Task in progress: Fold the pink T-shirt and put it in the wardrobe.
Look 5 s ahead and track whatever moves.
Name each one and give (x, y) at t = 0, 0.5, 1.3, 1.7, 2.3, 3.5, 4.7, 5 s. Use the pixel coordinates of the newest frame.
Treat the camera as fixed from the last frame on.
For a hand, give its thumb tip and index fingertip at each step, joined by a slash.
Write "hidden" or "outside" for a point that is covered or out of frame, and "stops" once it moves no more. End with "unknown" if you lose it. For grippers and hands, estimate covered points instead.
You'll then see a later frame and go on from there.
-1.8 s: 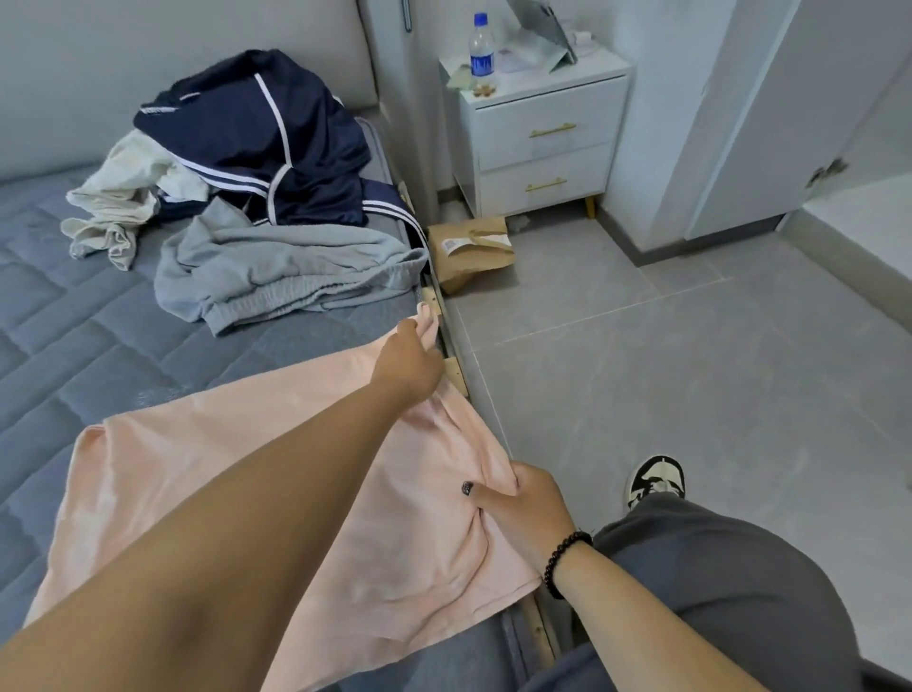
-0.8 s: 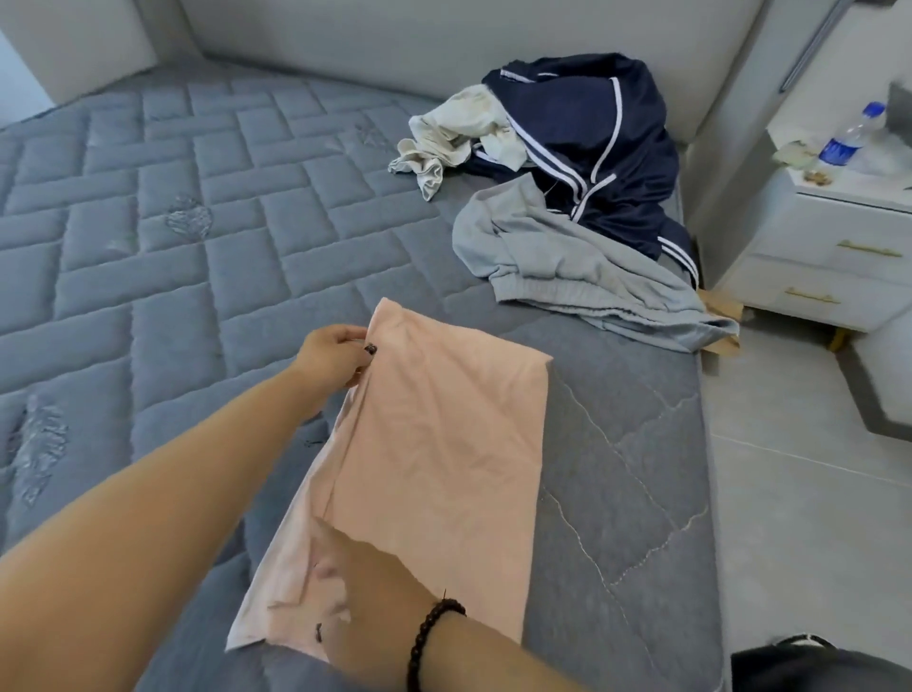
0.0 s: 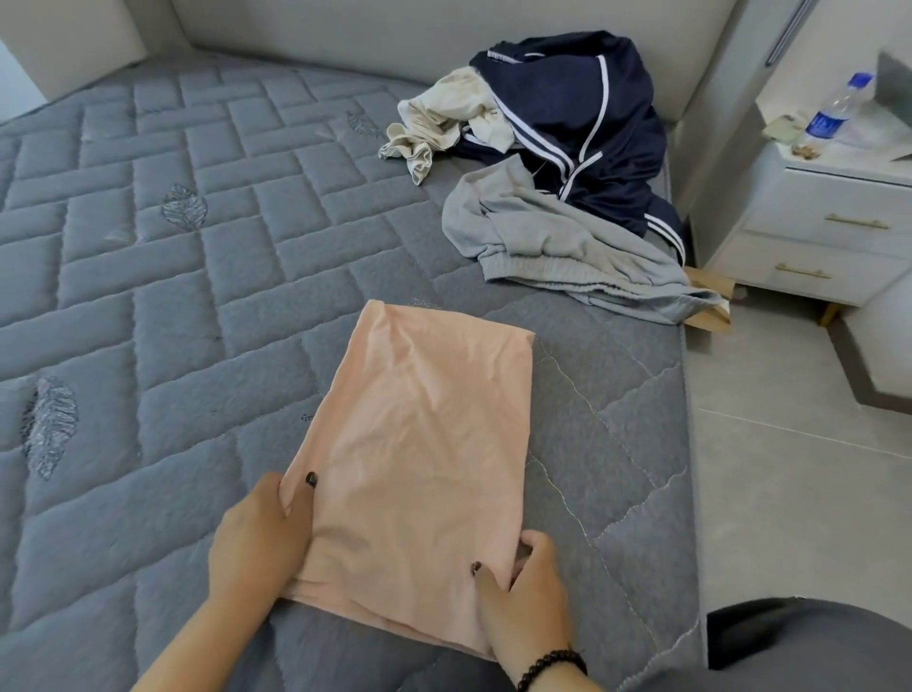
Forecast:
pink T-shirt: (420, 471) (443, 503) (466, 597) (461, 573) (467, 536) (504, 428) (516, 516) (513, 522)
left hand: (302, 476)/(283, 519) (331, 547)/(311, 556) (357, 648)/(319, 660) (381, 416)/(370, 422) (368, 384)/(357, 376) (441, 318)/(447, 289) (502, 536)/(491, 466) (482, 496)/(470, 445)
right hand: (481, 560)/(507, 540) (547, 601)/(554, 616) outside/(627, 686) (563, 520)/(586, 501) (534, 379)/(537, 390) (599, 311)/(600, 293) (626, 636)/(607, 635) (588, 525)/(559, 493)

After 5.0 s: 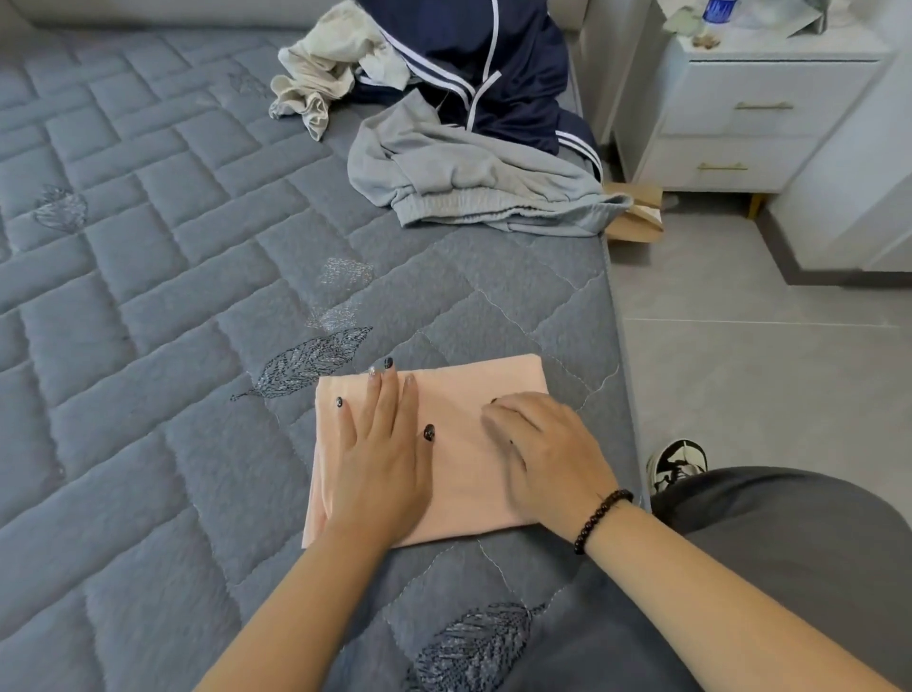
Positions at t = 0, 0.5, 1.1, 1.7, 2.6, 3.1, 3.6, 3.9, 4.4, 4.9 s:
pink T-shirt: (453, 449) (436, 447) (446, 448) (495, 462) outside outside hidden hidden hidden hidden
left hand: (421, 432)/(404, 388) (403, 410)/(355, 375) (356, 426)/(315, 438) (392, 427)/(390, 450) outside/(898, 255) outside unknown
right hand: (519, 435)/(491, 412) (454, 424)/(482, 369) (540, 409)/(545, 408) (592, 404)/(598, 412) outside outside unknown

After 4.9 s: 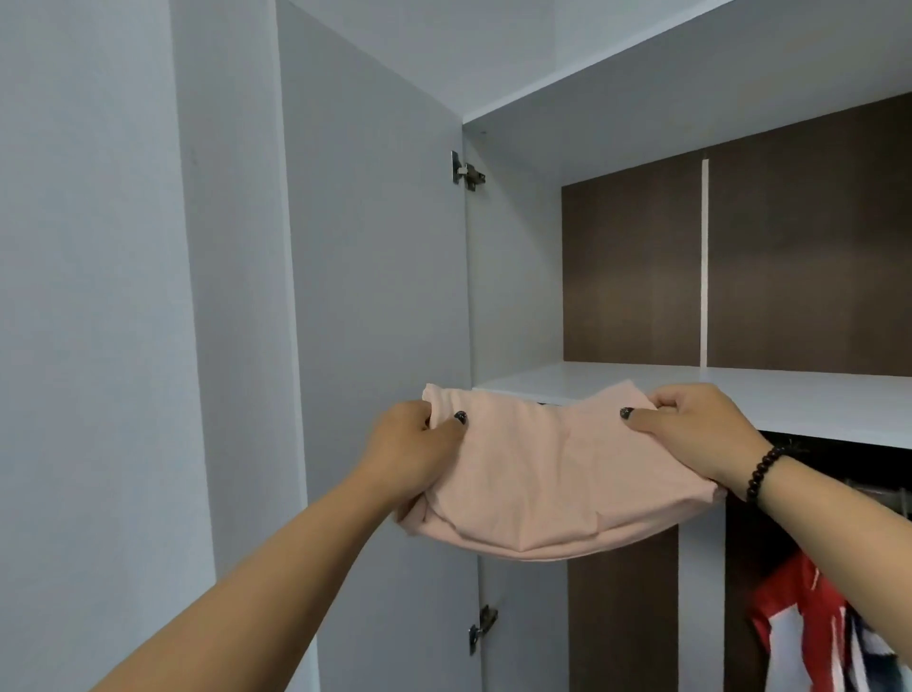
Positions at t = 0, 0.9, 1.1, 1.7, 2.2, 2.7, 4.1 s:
pink T-shirt: (549, 471) (552, 378) (545, 378) (538, 381) (528, 377) (520, 373) (520, 373)
left hand: (455, 415)/(431, 437) (509, 367)/(510, 377) (512, 367)/(505, 383) (531, 364)/(515, 347) (526, 375)/(513, 377) (476, 394)/(456, 379) outside
right hand: (624, 411)/(633, 431) (583, 341)/(592, 344) (570, 345)/(579, 348) (546, 365)/(551, 361) (543, 368)/(551, 367) (525, 384)/(534, 392) outside

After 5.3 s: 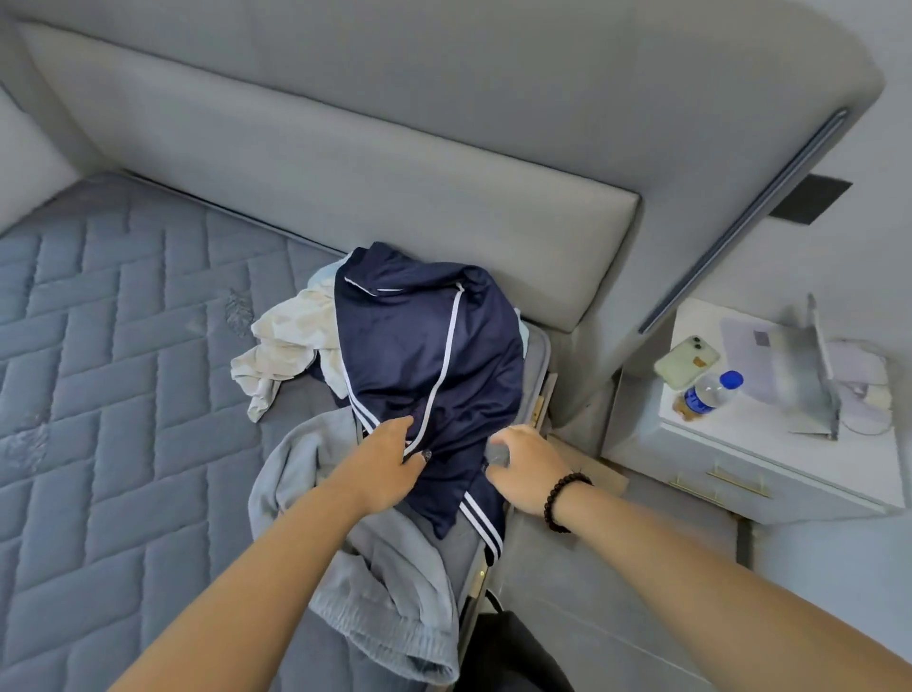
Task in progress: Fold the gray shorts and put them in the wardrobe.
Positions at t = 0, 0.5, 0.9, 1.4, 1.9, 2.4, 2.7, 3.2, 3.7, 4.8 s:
gray shorts: (373, 556) (352, 560) (360, 567) (348, 683) outside outside outside outside outside outside
left hand: (424, 450)/(410, 425) (346, 559)/(351, 544) (376, 635)/(370, 575) outside/(370, 674) outside outside outside outside outside outside
right hand: (487, 466)/(482, 459) (417, 606)/(422, 573) (392, 685)/(392, 629) outside outside outside unknown

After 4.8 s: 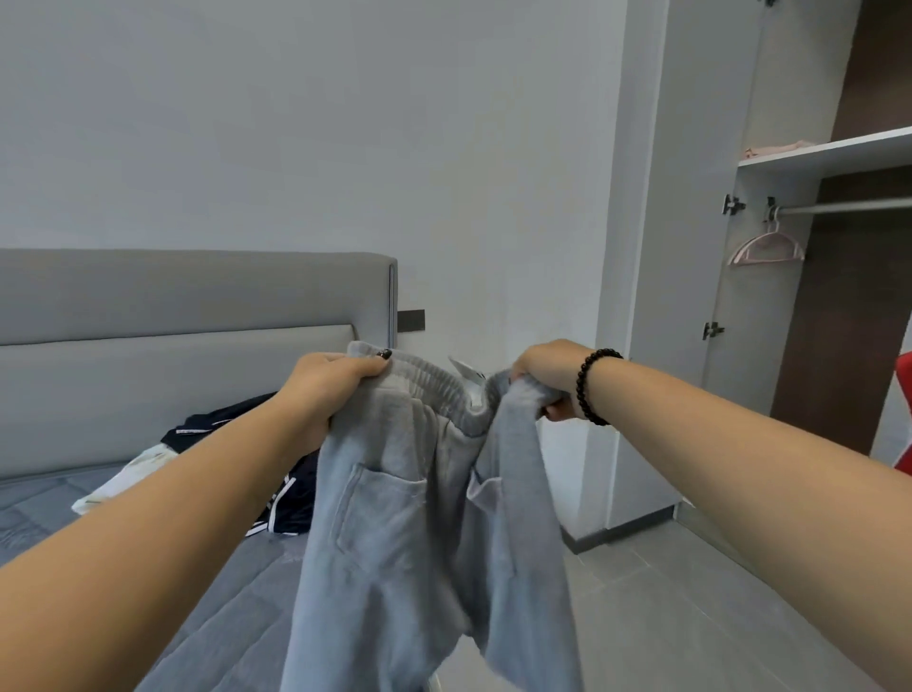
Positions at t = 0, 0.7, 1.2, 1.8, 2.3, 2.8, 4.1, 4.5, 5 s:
gray shorts: (435, 521) (406, 560) (359, 554) (374, 532) (322, 536) (249, 473) outside outside outside
left hand: (393, 363)/(387, 378) (419, 434)/(423, 375) (348, 367)/(367, 366) (303, 343)/(320, 341) (252, 361)/(257, 345) (147, 354)/(161, 341) outside outside outside
right hand: (516, 381)/(519, 381) (429, 385)/(424, 400) (404, 504)/(448, 492) (441, 411)/(455, 395) (417, 391)/(410, 396) (319, 330)/(293, 315) outside outside outside

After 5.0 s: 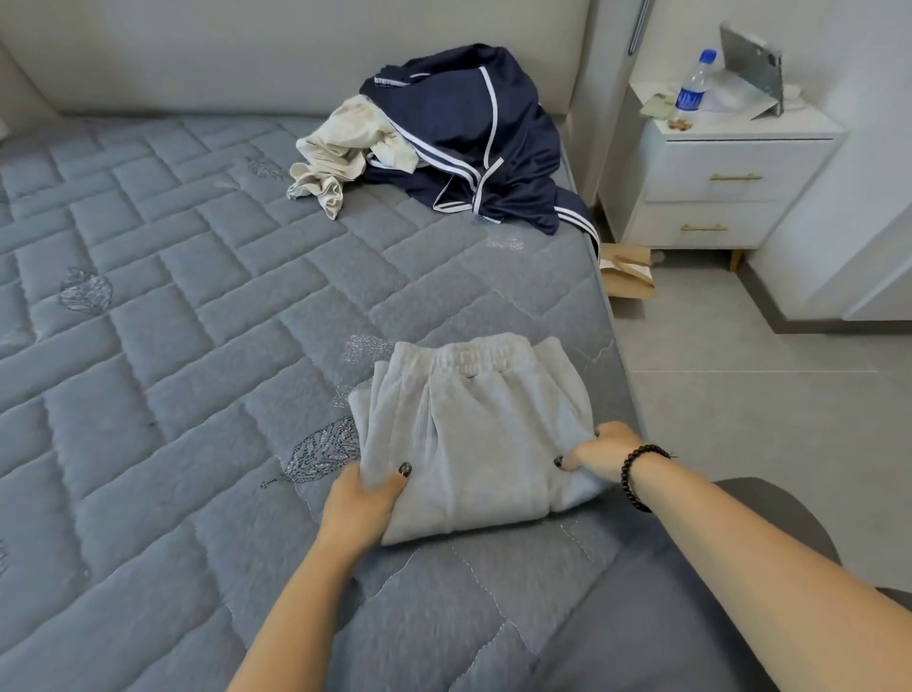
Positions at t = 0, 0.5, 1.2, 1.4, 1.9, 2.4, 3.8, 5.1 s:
gray shorts: (477, 435) (483, 451) (764, 387) (842, 370) outside outside hidden hidden
left hand: (412, 467)/(397, 474) (421, 419)/(419, 413) (693, 311)/(691, 315) (777, 298)/(778, 304) outside outside unknown
right hand: (557, 461)/(582, 450) (534, 422)/(543, 404) (855, 363)/(874, 346) outside outside outside unknown

